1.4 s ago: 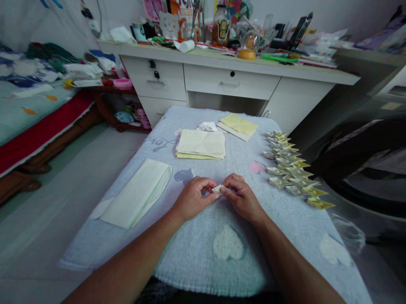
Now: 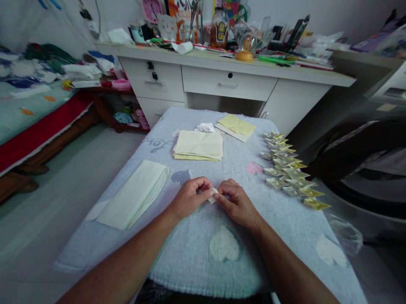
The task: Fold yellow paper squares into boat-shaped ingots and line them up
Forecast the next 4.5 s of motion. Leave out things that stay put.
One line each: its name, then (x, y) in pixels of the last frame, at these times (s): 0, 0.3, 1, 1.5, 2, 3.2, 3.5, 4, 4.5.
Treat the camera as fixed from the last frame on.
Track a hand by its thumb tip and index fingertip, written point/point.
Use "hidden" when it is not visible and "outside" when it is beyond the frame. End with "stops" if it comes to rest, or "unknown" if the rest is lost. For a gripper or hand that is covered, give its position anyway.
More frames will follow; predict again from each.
small folded pale yellow paper ingot: (214, 195) (212, 192) (216, 191) (213, 196) (217, 195) (215, 194) (214, 196) (217, 188) (213, 194)
left hand: (215, 190)/(211, 193) (212, 186)/(208, 189) (215, 192)/(211, 193) (214, 190)/(210, 193) (214, 191)/(210, 194) (215, 191)/(211, 192) (216, 194)/(211, 193) (213, 192)/(215, 184) (206, 193)/(211, 196)
right hand: (213, 194)/(219, 204) (213, 195)/(219, 203) (212, 193)/(218, 202) (210, 197)/(214, 204) (207, 197)/(211, 204) (212, 194)/(215, 198) (215, 192)/(219, 200) (216, 192)/(218, 193) (221, 195)/(214, 194)

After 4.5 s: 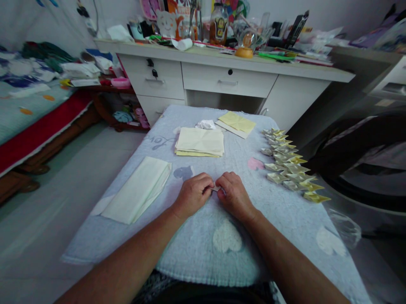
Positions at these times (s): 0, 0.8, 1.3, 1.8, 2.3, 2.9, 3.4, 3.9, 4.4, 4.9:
right hand: (223, 190)/(216, 189) (218, 194)/(211, 193) (213, 193)/(212, 196) (211, 192)/(209, 193) (215, 190)/(215, 192) (215, 187)/(215, 190) (214, 186)/(217, 188) (214, 187)/(215, 187) (215, 188)/(215, 188) (216, 191)/(214, 182)

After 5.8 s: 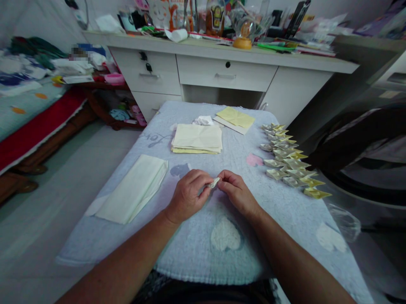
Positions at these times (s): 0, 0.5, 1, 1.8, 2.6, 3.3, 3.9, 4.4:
left hand: (208, 185)/(214, 184) (209, 187)/(215, 187) (212, 183)/(211, 183) (213, 184)/(209, 184) (214, 184)/(205, 188) stops

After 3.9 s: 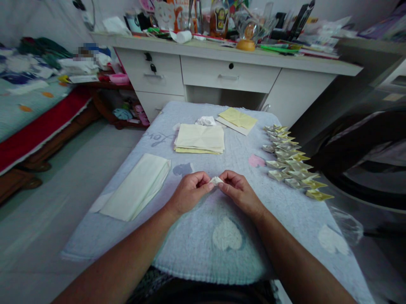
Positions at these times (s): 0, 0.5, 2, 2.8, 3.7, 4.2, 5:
small folded pale yellow paper ingot: (216, 181) (216, 181) (214, 184) (216, 181) (213, 188) (213, 182) (214, 178)
left hand: (214, 184)/(207, 189) (216, 184)/(209, 189) (215, 183)/(212, 186) (215, 182)/(214, 178) (211, 186)/(213, 188) (209, 177)/(209, 177) (211, 174)/(207, 176)
right hand: (217, 183)/(219, 186) (217, 184)/(222, 193) (214, 189)/(217, 195) (215, 186)/(219, 192) (216, 186)/(215, 188) (222, 182)/(220, 184) (224, 179)/(223, 181)

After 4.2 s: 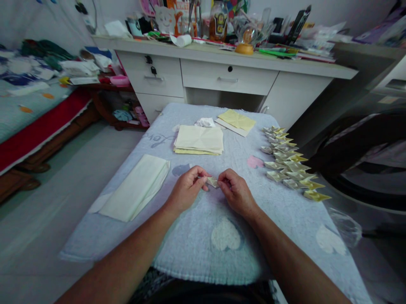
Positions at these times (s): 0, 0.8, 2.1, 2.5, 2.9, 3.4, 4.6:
left hand: (208, 178)/(208, 178) (209, 175)/(206, 177) (216, 183)/(211, 177) (213, 182)/(210, 185) (217, 184)/(216, 185) (215, 183)/(212, 188) (214, 181)/(211, 187)

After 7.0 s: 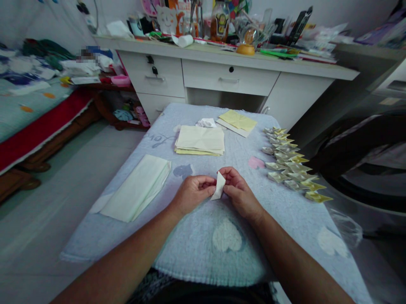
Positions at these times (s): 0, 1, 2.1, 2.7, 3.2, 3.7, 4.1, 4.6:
small folded pale yellow paper ingot: (218, 186) (218, 183) (215, 181) (216, 182) (217, 184) (212, 178) stops
left hand: (219, 190)/(221, 185) (215, 185)/(216, 179) (210, 180)/(215, 178) (211, 181)/(216, 178) (215, 186)/(214, 169) (211, 179)/(210, 170) stops
right hand: (221, 189)/(220, 175) (218, 183)/(220, 182) (222, 187)/(218, 181) (222, 187)/(217, 182) (222, 187)/(219, 188) (221, 184)/(221, 181) stops

